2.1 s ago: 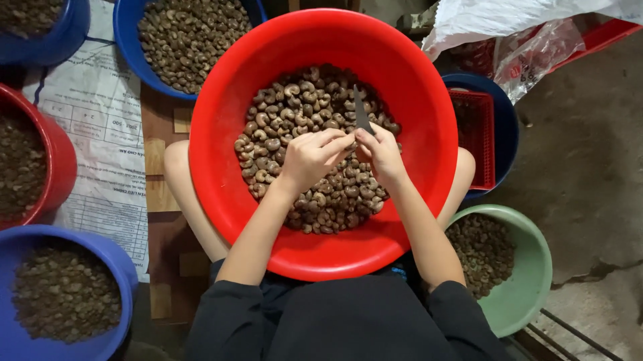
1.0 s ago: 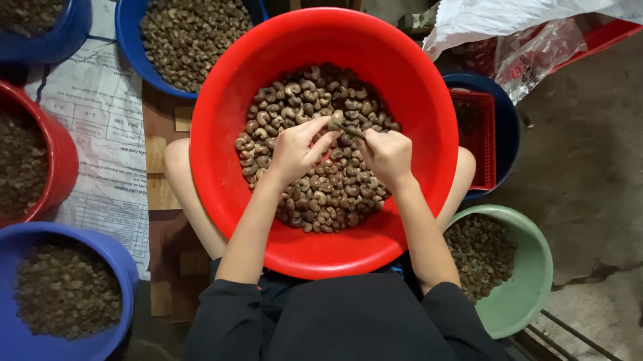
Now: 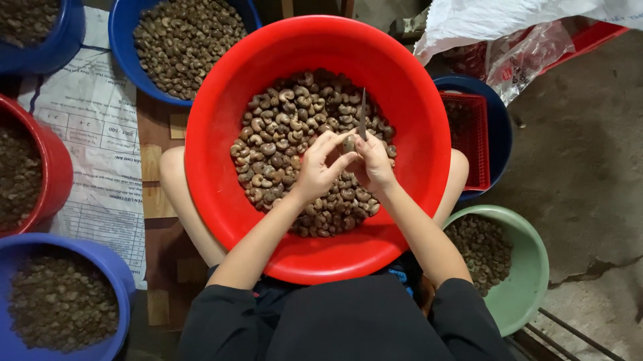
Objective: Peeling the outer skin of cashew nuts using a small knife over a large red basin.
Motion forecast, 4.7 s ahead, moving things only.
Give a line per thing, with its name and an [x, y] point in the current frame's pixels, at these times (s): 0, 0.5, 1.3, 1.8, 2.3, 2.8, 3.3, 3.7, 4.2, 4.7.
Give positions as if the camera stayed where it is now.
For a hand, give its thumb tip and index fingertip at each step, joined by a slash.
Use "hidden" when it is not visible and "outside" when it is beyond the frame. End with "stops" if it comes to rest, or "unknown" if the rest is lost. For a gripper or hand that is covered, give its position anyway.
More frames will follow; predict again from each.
small dark knife: [363, 118] [356, 126] [350, 124] [356, 126] [487, 124] [377, 114] [347, 124] [347, 129] [342, 129] [361, 117]
brown cashew nut: [349, 143] [335, 135] [331, 127] [346, 138] hidden hidden hidden hidden hidden hidden
brown cashew nut: hidden hidden hidden hidden hidden [340, 131] [326, 115] [320, 119] [321, 120] [346, 138]
left hand: [356, 153]/[355, 137] [340, 145]/[338, 141] [334, 139]/[333, 133] [344, 151]/[340, 133] [328, 141]/[333, 127] [337, 131]/[343, 129] [329, 126]/[326, 116] [323, 128]/[316, 116] [325, 131]/[315, 118] [343, 149]/[345, 130]
right hand: [358, 138]/[349, 138] [356, 136]/[363, 144] [353, 134]/[361, 143] [339, 144]/[355, 137] [461, 108]/[496, 113] [358, 129]/[367, 119] [353, 135]/[355, 139] [353, 138]/[363, 142] [354, 139]/[362, 143] [351, 131]/[358, 144]

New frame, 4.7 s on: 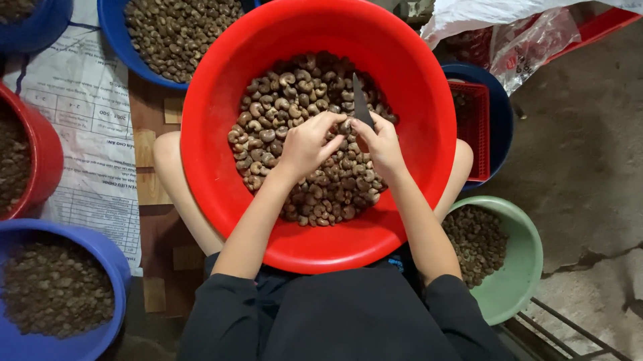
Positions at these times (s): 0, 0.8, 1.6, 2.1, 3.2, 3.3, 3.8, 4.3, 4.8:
small dark knife: [361, 104] [355, 110] [355, 113] [353, 117] [346, 107] [360, 105] [413, 98] [503, 96] [447, 70]
brown cashew nut: [345, 125] [331, 106] [330, 116] [342, 140] [325, 108] [339, 110] hidden hidden hidden
left hand: [341, 137]/[343, 117] [328, 117]/[333, 118] [325, 124]/[334, 119] [340, 152]/[340, 134] [325, 116]/[331, 117] [338, 122]/[340, 117] [364, 142]/[359, 132] [374, 159]/[393, 153] [277, 96]/[273, 94]
right hand: [350, 118]/[357, 132] [355, 121]/[363, 130] [356, 123]/[367, 134] [350, 136]/[347, 137] [351, 121]/[363, 126] [362, 114]/[362, 123] [386, 104]/[396, 108] [477, 91]/[503, 87] [425, 85]/[438, 77]

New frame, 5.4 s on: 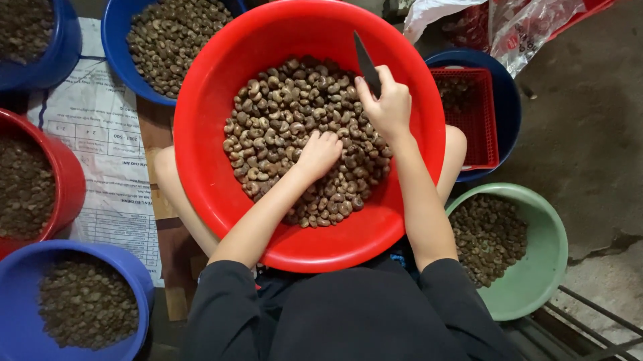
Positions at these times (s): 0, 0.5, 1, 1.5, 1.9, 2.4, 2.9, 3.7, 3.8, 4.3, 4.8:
small dark knife: [367, 66] [332, 92] [330, 86] [320, 98] [325, 96] [319, 98] [313, 100] [322, 93] [328, 93] [337, 86] [328, 97]
dark brown cashew nut: hidden [316, 108] [309, 95] [297, 92] [296, 95] [291, 96] [291, 96] [299, 101] [305, 105] [325, 113] [297, 94]
left hand: [335, 149]/[333, 146] [322, 116]/[320, 101] [307, 103]/[310, 88] [299, 102]/[295, 88] [299, 106]/[294, 92] [296, 104]/[289, 89] [297, 105]/[290, 91] [300, 110]/[295, 95] [307, 115]/[302, 98] [315, 118]/[327, 116] [293, 103]/[301, 99]
right hand: [360, 82]/[370, 78] [325, 107]/[329, 110] [320, 104]/[322, 102] [330, 109]/[331, 104] [334, 107]/[340, 106] [332, 111]/[338, 112] [328, 113]/[336, 115] [335, 110]/[343, 111] [334, 105]/[337, 107] [330, 101]/[335, 113] [334, 109]/[339, 108]

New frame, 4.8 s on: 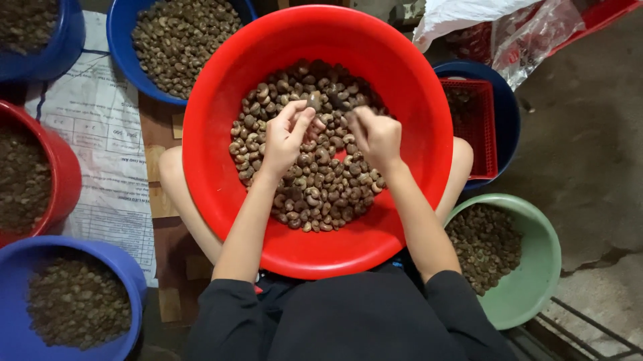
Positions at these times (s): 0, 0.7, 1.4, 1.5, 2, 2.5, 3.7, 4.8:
small dark knife: [343, 105] [342, 108] [349, 101] [340, 114] [340, 115] [367, 106] [336, 108] [343, 106]
dark brown cashew nut: [313, 101] [334, 133] [330, 115] [327, 114] [325, 114] hidden hidden hidden
light brown cashew nut: hidden hidden hidden hidden hidden hidden [314, 112] [332, 127]
left hand: [309, 111]/[317, 106] [333, 139]/[330, 121] [326, 122]/[335, 120] [323, 121]/[329, 125] [317, 119]/[323, 135] [341, 141]/[341, 132] [317, 122]/[313, 113] [335, 136]/[330, 119]
right hand: [348, 117]/[353, 117] [338, 122]/[339, 125] [349, 115]/[343, 122] [342, 121]/[343, 129] [347, 124]/[350, 126] [348, 123]/[352, 119] [347, 119]/[358, 126] [340, 118]/[341, 130]

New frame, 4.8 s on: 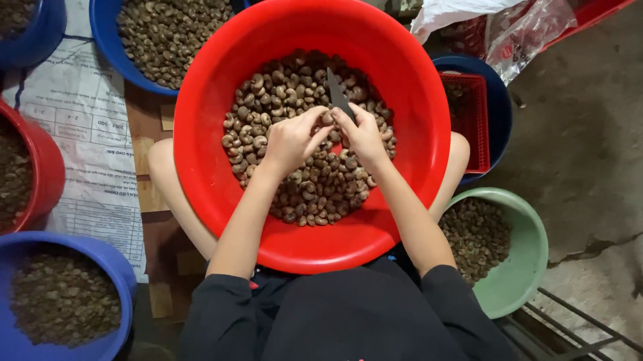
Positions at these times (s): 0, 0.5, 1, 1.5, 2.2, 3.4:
light brown cashew nut: [328, 118] [328, 107] [315, 102] [312, 101] [329, 107] hidden
left hand: [330, 127]/[325, 110] [326, 118]/[332, 115] [316, 115]/[314, 103] [313, 112]/[317, 102] [329, 118]/[335, 108] [297, 112]/[296, 94]
right hand: [335, 109]/[336, 121] [336, 114]/[338, 108] [344, 110]/[357, 115] [341, 113]/[353, 121] [338, 112]/[336, 114] [341, 109]/[352, 121]

